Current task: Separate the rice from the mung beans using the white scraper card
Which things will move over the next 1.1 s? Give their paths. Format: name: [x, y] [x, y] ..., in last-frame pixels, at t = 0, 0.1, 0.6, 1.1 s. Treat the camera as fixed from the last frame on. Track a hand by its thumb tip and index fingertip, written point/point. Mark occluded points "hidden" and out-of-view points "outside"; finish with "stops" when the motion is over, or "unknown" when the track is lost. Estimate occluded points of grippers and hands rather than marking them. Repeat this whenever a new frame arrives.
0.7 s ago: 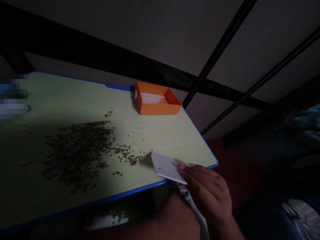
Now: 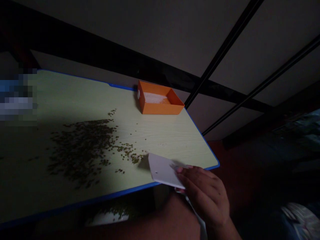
white scraper card: [166, 171] [163, 177] [156, 120] [135, 128]
right hand: [186, 183]/[176, 179] [184, 189]/[174, 184] [167, 119]/[168, 123] [144, 129]/[148, 132]

